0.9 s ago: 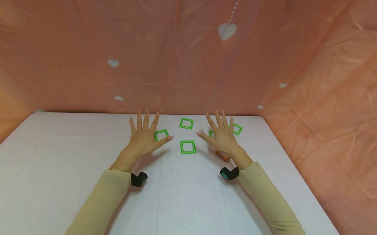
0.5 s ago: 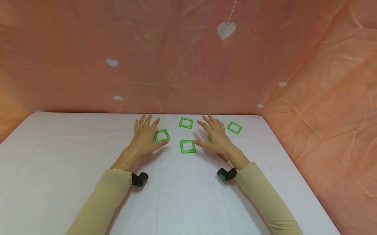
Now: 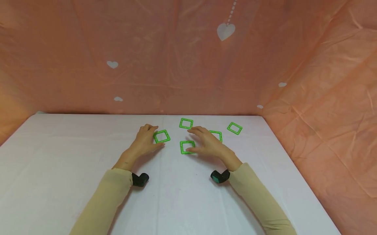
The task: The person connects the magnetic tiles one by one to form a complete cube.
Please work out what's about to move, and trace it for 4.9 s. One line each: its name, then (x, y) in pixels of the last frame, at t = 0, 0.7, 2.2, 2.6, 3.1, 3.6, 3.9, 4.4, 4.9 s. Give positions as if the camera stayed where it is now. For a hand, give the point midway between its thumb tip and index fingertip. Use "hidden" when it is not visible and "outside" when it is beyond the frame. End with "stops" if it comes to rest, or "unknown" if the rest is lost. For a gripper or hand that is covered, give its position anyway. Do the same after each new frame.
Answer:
green square magnetic tile: (161, 136) (161, 137) (168, 141) (173, 142) (177, 144) (179, 145) stops
green square magnetic tile: (188, 148) (188, 148) (191, 144) (191, 143) stops
left hand: (158, 135) (156, 137) (162, 141) (167, 142) (171, 144) stops

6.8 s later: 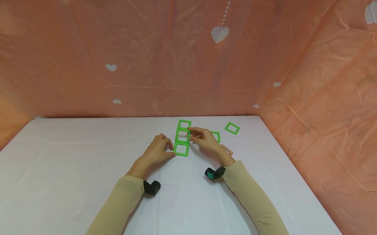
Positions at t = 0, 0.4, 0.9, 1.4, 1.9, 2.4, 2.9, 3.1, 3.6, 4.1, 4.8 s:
green square magnetic tile: (184, 125) (184, 125) (184, 125) (184, 125) (184, 125) (185, 126) (188, 128) (190, 130) (193, 131) (194, 133) (192, 139)
left hand: (171, 153) (171, 144) (170, 139) stops
right hand: (186, 134) (184, 133) (181, 133) (180, 129) (183, 123) (182, 125) (186, 129) (187, 131) (190, 131) (190, 132) (190, 138)

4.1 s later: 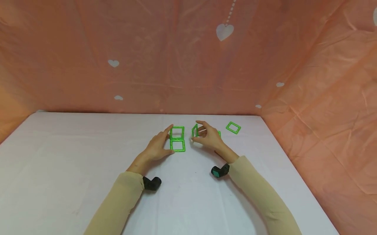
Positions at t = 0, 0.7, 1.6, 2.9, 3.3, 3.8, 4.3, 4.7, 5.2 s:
green square magnetic tile: (195, 132) (193, 137) (189, 141) (185, 140) (186, 139) (186, 137) (185, 135) stops
right hand: (192, 130) (191, 136) (186, 140) (183, 136) stops

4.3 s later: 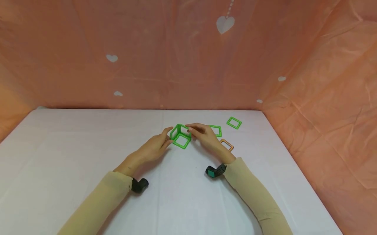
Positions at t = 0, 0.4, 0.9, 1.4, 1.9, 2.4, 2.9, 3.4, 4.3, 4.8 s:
right hand: (185, 128) (184, 128) (184, 130) (185, 130) (183, 132) (183, 132) (184, 133) (190, 131) (204, 131) (210, 131)

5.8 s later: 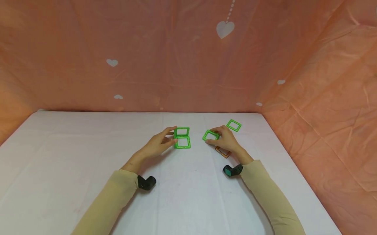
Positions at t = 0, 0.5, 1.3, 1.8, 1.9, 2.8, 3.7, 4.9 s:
green square magnetic tile: (211, 136) (207, 136) (200, 135) (197, 136) (197, 136) (191, 137) stops
right hand: (207, 136) (202, 136) (196, 133) (194, 133) (194, 133) (189, 136) stops

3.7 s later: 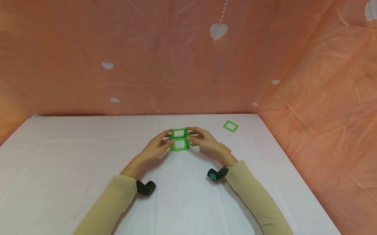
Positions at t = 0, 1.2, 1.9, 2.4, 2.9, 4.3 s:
green square magnetic tile: (173, 139) (172, 141) (174, 143) (175, 143) (176, 144) (179, 144)
green square magnetic tile: (179, 133) (178, 133) (174, 134) (173, 134) (173, 135) (172, 137)
green square magnetic tile: (188, 138) (188, 138) (185, 135) (183, 133) (181, 132) (178, 132)

